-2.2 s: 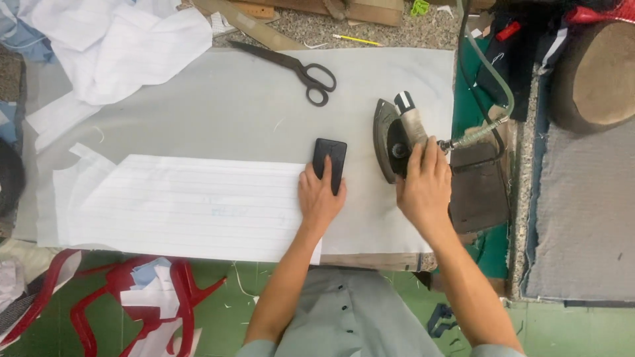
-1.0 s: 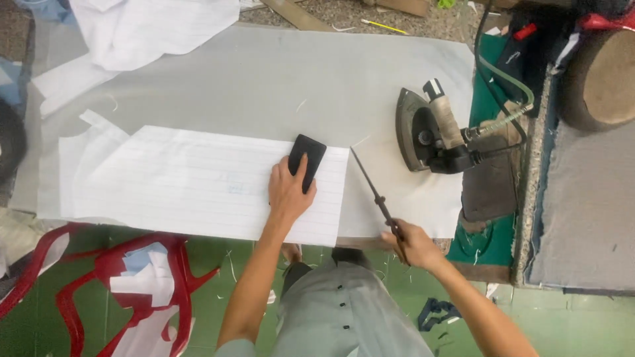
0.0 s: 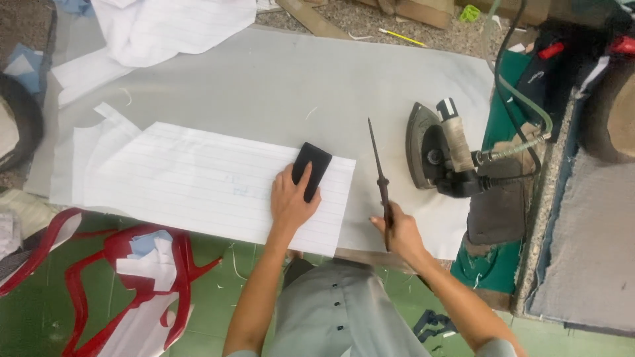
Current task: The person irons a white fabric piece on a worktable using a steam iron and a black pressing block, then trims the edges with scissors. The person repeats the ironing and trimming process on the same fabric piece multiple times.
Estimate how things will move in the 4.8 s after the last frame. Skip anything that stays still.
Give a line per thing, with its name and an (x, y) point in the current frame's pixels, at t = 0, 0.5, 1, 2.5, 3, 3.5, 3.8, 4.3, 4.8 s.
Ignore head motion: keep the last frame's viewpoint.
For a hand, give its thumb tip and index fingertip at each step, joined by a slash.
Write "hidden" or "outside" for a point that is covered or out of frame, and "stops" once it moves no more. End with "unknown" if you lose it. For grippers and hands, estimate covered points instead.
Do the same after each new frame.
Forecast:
large black scissors: (383, 183) (324, 73) (330, 77) stops
black pressing block: (310, 171) (295, 189) (270, 183) (236, 70) (236, 70) (236, 70) (236, 70) (257, 91) (356, 209)
white striped fabric piece: (218, 184) (218, 184) (218, 184) (260, 192) (275, 195) (259, 195) stops
left hand: (317, 189)/(311, 164) (308, 207)/(301, 184) (270, 201)/(276, 179) (280, 226)/(259, 202) (262, 193)/(261, 172) (243, 186)/(242, 159) (227, 158)/(217, 127) (250, 112)/(246, 80) (363, 233)/(351, 208)
right hand: (369, 218)/(382, 208) (330, 110)/(332, 83) (382, 225)/(408, 223) (327, 239)/(337, 210) (294, 208)/(298, 187) (252, 207)/(252, 188) (432, 258)/(459, 261) (416, 211)/(433, 199) (453, 167)/(466, 144)

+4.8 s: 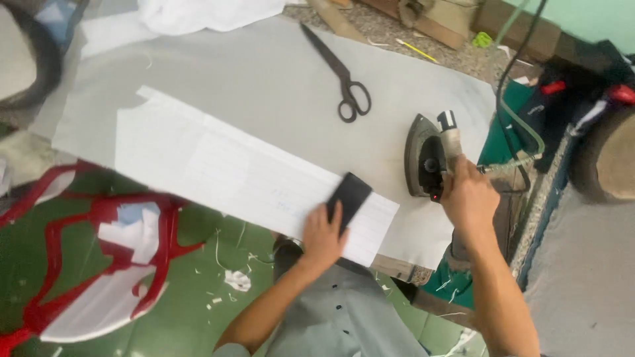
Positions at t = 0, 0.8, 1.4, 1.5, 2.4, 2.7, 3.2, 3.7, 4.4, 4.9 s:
steam iron: (435, 159) (308, 172) (215, 133) (207, 128) (267, 193) (235, 184) (234, 192) (262, 202) (218, 131) (195, 115)
black pressing block: (345, 201) (375, 226) stops
left hand: (348, 228)/(340, 201) (230, 148)/(223, 128) (168, 116)/(166, 97) (166, 116)/(162, 96) (167, 118)/(161, 96) (168, 119)/(162, 98) (167, 121)/(161, 99) (171, 120)/(164, 99) (170, 119)/(163, 98) (162, 114)/(154, 92)
right hand: (444, 177)/(459, 157) (299, 174)/(310, 147) (195, 132)/(215, 122) (189, 127)/(206, 119) (246, 186)/(271, 183) (215, 174)/(239, 174) (219, 180)/(241, 183) (246, 193)/(268, 188) (199, 133)/(220, 123) (175, 113)/(196, 103)

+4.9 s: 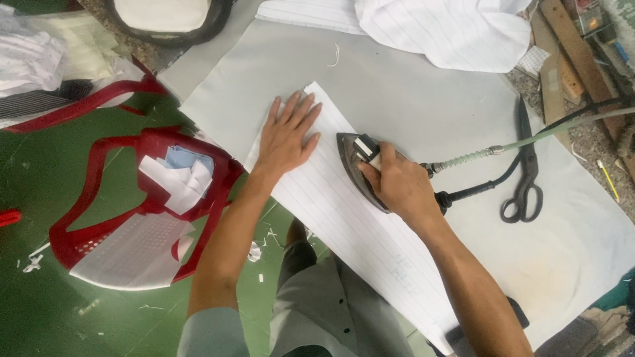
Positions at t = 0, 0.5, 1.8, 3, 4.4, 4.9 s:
steam iron: (375, 171) (351, 129) (345, 136) (432, 125) (367, 208) (403, 274)
black pressing block: (488, 327) (488, 327) (384, 215) (314, 93) (341, 95) (372, 158)
left hand: (320, 133)/(322, 106) (314, 128)/(314, 94) (415, 256)/(423, 229) (325, 113)/(324, 88) (336, 123)/(352, 95) (356, 176)/(387, 168)
right hand: (362, 165)/(382, 157) (336, 125)/(362, 126) (326, 112)/(350, 112) (451, 163)/(461, 129) (351, 190)/(372, 191) (393, 259)/(403, 266)

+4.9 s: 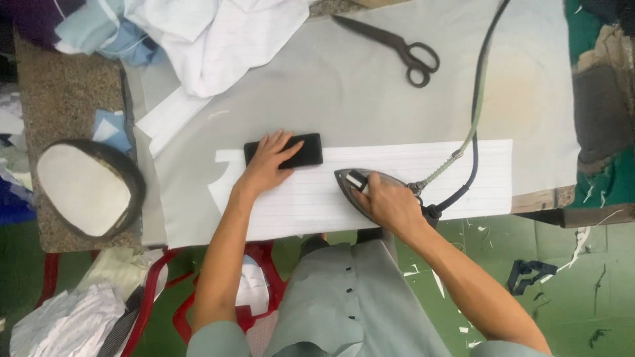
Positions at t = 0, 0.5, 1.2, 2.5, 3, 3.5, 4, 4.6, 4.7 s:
steam iron: (373, 195) (512, 165) (495, 65) (495, 48) stops
large black scissors: (397, 44) (397, 44) (382, 8) (377, 5) stops
black pressing block: (285, 152) (392, 106) (406, 25) stops
white striped fabric piece: (362, 188) (362, 188) (362, 188) (370, 185) (425, 189) (461, 244) (350, 191) (349, 172) (354, 172)
left hand: (295, 171)/(305, 145) (399, 125)/(397, 96) (409, 49)/(408, 16) (264, 167)/(254, 158) (429, 270)/(429, 248) (403, 249)/(391, 241) (270, 155)/(261, 139) (295, 198)/(269, 181) (298, 205)/(273, 189)
right hand: (356, 194)/(374, 190) (516, 154)/(530, 147) (493, 39)/(508, 39) (398, 226)/(402, 218) (391, 239)/(395, 236) (565, 279)/(548, 267) (480, 146)/(487, 135) (431, 182)/(450, 161) (439, 182)/(456, 160)

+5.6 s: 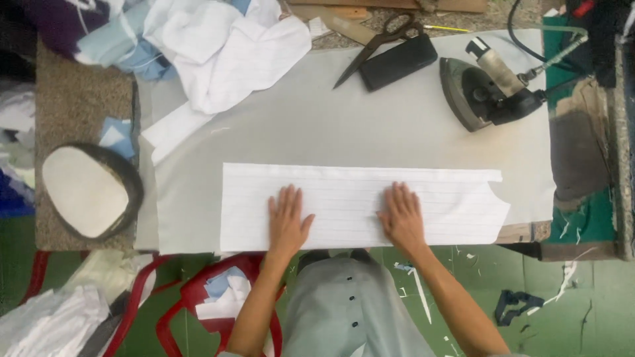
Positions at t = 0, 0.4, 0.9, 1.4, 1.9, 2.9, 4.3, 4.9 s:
steam iron: (480, 89) (480, 89) (480, 89) (487, 100) (490, 106) (397, 147) (287, 167) (259, 166)
black pressing block: (398, 61) (398, 61) (398, 61) (396, 71) (388, 141) (413, 209) stops
white striped fabric piece: (359, 206) (341, 209) stops
left hand: (314, 215)/(301, 191) (332, 206)/(328, 180) (365, 187)/(361, 160) (411, 103)/(398, 80) (402, 157)/(389, 135) (228, 184)/(213, 172) (249, 187)/(229, 170) (284, 198)/(269, 186)
right hand: (378, 212)/(386, 189) (482, 213)/(500, 209) (447, 155)/(454, 140) (514, 98)/(511, 80) (508, 137)/(521, 97) (397, 150)/(398, 124) (263, 177)/(271, 156) (231, 171)/(246, 156)

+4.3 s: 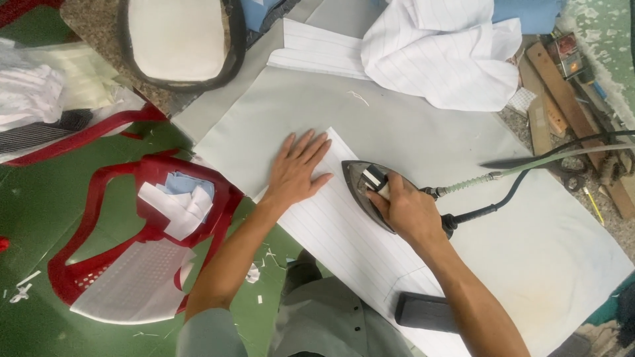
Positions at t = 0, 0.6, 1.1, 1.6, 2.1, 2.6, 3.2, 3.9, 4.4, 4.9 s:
steam iron: (385, 195) (361, 167) (362, 158) (345, 140) (333, 130) (376, 120) (407, 221) (445, 259) (462, 278) (474, 290)
black pressing block: (433, 312) (433, 312) (438, 303) (394, 229) (387, 219) (361, 188) (343, 150) (408, 237) stops
left hand: (333, 174)/(331, 142) (361, 222)/(361, 202) (431, 317)/(452, 291) (386, 243)/(411, 227) (385, 238)/(405, 215) (356, 197)/(377, 180) (320, 159)/(350, 134) outside/(485, 329) outside/(498, 338) outside/(505, 347)
right hand: (370, 193)/(390, 179) (346, 157)/(369, 156) (343, 150)/(371, 147) (326, 134)/(352, 130) (313, 120)/(338, 116) (355, 127)/(375, 108) (399, 226)/(416, 215) (451, 271)/(465, 268) (473, 294)/(486, 291) (484, 309)/(495, 304)

